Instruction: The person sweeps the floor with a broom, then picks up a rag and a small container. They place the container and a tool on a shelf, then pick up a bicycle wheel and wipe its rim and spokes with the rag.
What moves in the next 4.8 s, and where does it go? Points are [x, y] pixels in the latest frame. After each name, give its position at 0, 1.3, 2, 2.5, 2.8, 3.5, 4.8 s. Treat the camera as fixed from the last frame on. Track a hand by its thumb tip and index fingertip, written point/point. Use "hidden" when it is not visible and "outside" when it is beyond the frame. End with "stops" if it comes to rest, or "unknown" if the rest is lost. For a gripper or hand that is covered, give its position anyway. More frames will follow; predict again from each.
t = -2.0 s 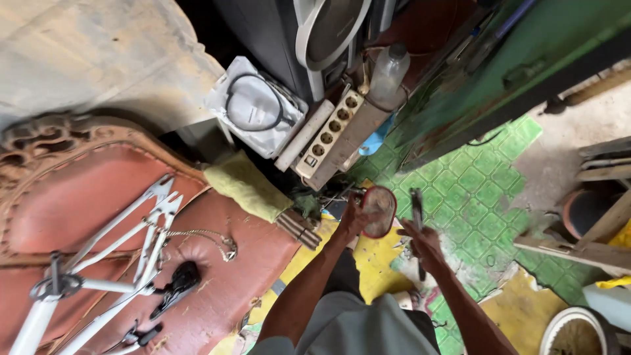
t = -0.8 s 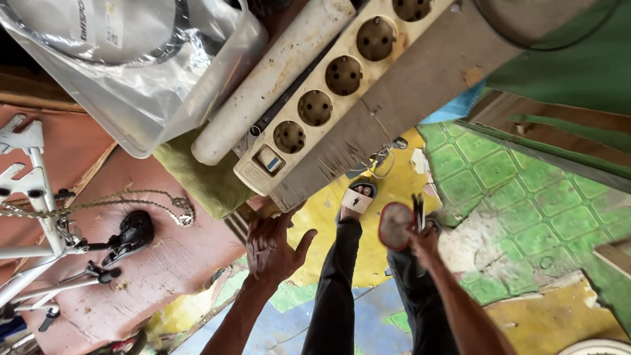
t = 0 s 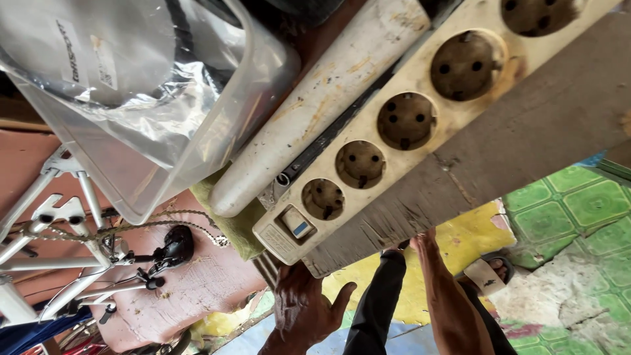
left hand: [353, 286]/[332, 260] [350, 289]/[325, 264] [344, 293]/[318, 257] [345, 294]/[323, 259] [348, 292]/[326, 268] outside unknown
right hand: [413, 189]/[414, 195] [466, 215]/[470, 225] [476, 148]/[475, 154] [412, 171]/[404, 176] [424, 207]/[413, 211] outside unknown

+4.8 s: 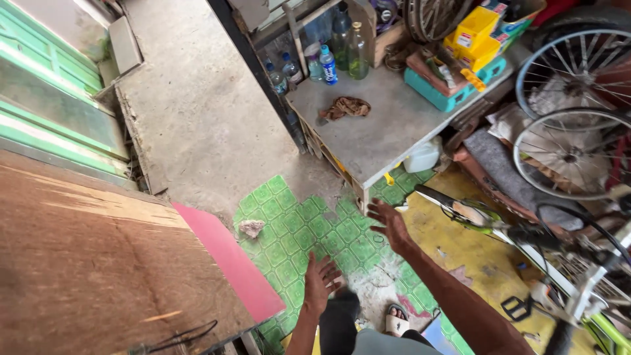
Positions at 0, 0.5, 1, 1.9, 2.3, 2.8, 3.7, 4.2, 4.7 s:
brown rag: [345, 108] [345, 108] [345, 108] [393, 111] [399, 130] stops
bare silver bicycle wheel: [426, 15] [426, 15] [426, 15] [426, 15] [426, 15] outside outside outside [384, 42]
left hand: [309, 256]/[329, 257] [306, 185]/[325, 194] [297, 164]/[309, 180] [387, 113]/[401, 123] outside outside outside outside [346, 4]/[342, 1]
right hand: [381, 202]/[372, 199] [360, 148]/[367, 134] [350, 128]/[341, 113] [379, 126]/[380, 127] [391, 147]/[406, 139] [393, 151]/[412, 141] [390, 154]/[410, 142] [391, 157]/[412, 144] [392, 150]/[412, 138]

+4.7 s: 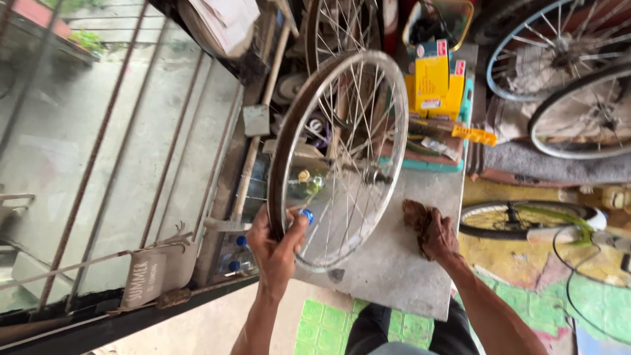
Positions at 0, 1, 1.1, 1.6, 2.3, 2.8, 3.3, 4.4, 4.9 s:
brown rag: [418, 221] [395, 254] [391, 264] [389, 262] [381, 264] [395, 260] [382, 288] [369, 288] [413, 270]
bare silver bicycle wheel: [340, 163] [367, 219] [370, 218] [372, 215] [366, 217] [370, 215] [369, 212] [372, 218] [371, 220]
left hand: [303, 219]/[295, 219] [352, 212]/[341, 210] [352, 208]/[342, 201] [365, 204]/[350, 203] [355, 207]/[340, 203] [361, 205]/[346, 200] [362, 199]/[347, 198] [365, 213]/[350, 206] [359, 212]/[347, 208]
right hand: [423, 238]/[432, 210] [392, 246]/[390, 240] [389, 259]/[388, 253] [390, 254]/[385, 255] [385, 248]/[387, 248] [396, 249]/[395, 247] [380, 284]/[378, 281] [352, 267]/[350, 264] [417, 251]/[413, 244]

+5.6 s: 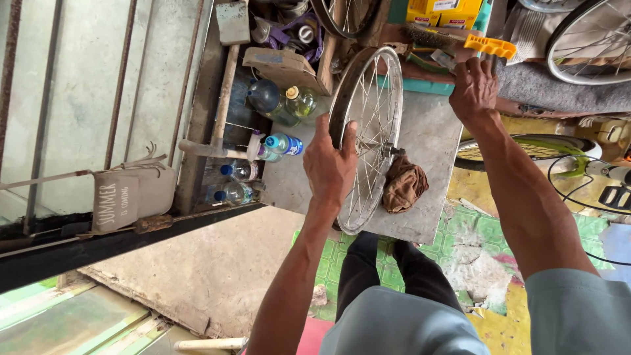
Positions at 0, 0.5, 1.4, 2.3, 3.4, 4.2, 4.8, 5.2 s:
bare silver bicycle wheel: [367, 141] [371, 141] [374, 141] [373, 140] [378, 140] [381, 140] [380, 142] [390, 143]
small piece of sandpaper: [444, 60] [418, 99] [362, 187] [361, 191] [375, 168] [374, 171] [378, 177] [378, 182]
left hand: [354, 123]/[340, 119] [359, 119]/[341, 113] [367, 117]/[347, 112] [364, 116]/[344, 108] [374, 117]/[354, 112] [379, 116]/[359, 108] [378, 118]/[359, 111] [392, 125]/[374, 120]
right hand: [459, 77]/[459, 73] [403, 181]/[397, 174] [354, 178]/[350, 174] [353, 178]/[347, 174] [374, 166]/[367, 166] [370, 169]/[365, 170] [381, 177]/[372, 171] [377, 204]/[377, 210]

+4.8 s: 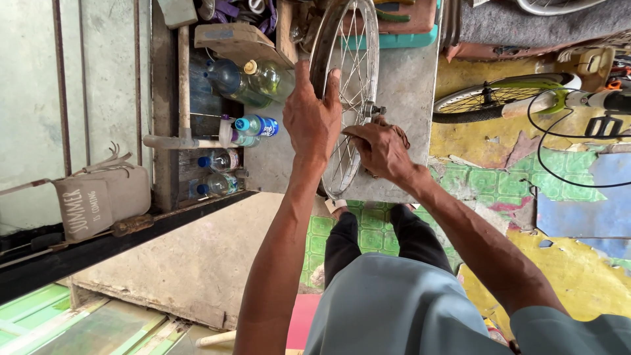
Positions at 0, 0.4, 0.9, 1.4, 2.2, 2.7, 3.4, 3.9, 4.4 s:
bare silver bicycle wheel: [344, 99] [355, 98] [339, 104] [342, 105] [329, 108] stops
small piece of sandpaper: [348, 135] [348, 141] [348, 148] [348, 155] [318, 158] [315, 166] [315, 169] [312, 159] [312, 155]
left hand: [337, 72]/[318, 70] [353, 78]/[334, 76] [327, 73]/[301, 70] [335, 76]/[314, 72] [309, 81]/[280, 72] [303, 84]/[272, 77] [300, 84]/[273, 76] [302, 84]/[279, 79] [305, 80]/[277, 72]
right hand: [355, 138]/[346, 134] [356, 167]/[358, 173] [358, 168]/[350, 156] [351, 169]/[345, 159] [334, 174]/[318, 164] [330, 175]/[314, 166] [328, 177]/[312, 166] [329, 175]/[313, 161] [328, 168]/[314, 153]

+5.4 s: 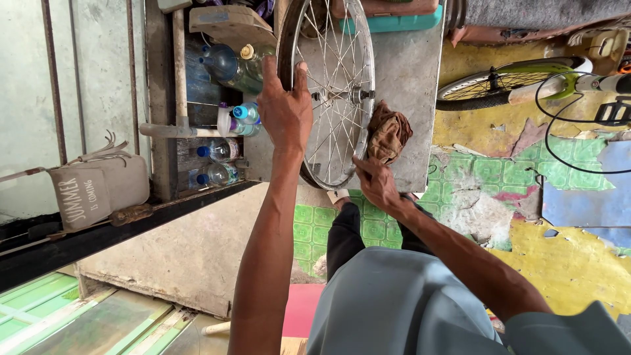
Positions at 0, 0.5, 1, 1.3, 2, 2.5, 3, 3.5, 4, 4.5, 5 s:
bare silver bicycle wheel: [327, 93] [329, 95] [327, 97] [332, 97] [332, 93] [338, 90] [354, 89] [358, 90] [365, 84] stops
small piece of sandpaper: [355, 161] [339, 173] [360, 141] [331, 133] [351, 116] [344, 95] [374, 18] [377, 30] [378, 60] [388, 23] [388, 31]
left hand: [304, 64]/[271, 57] [308, 62]/[269, 52] [304, 67]/[267, 59] [312, 71]/[282, 63] [314, 70]/[283, 64] [323, 75]/[296, 66] [336, 95]/[321, 87] [345, 98]/[328, 86] [354, 90]/[337, 82] stops
right hand: [357, 167]/[352, 158] [361, 181]/[336, 171] [368, 154]/[357, 144] [344, 152]/[329, 140] [357, 122]/[348, 114] [355, 109]/[346, 96] [393, 35]/[374, 21] [400, 45]/[380, 35] [394, 58]/[378, 49] [398, 36]/[379, 29] [402, 33]/[382, 27]

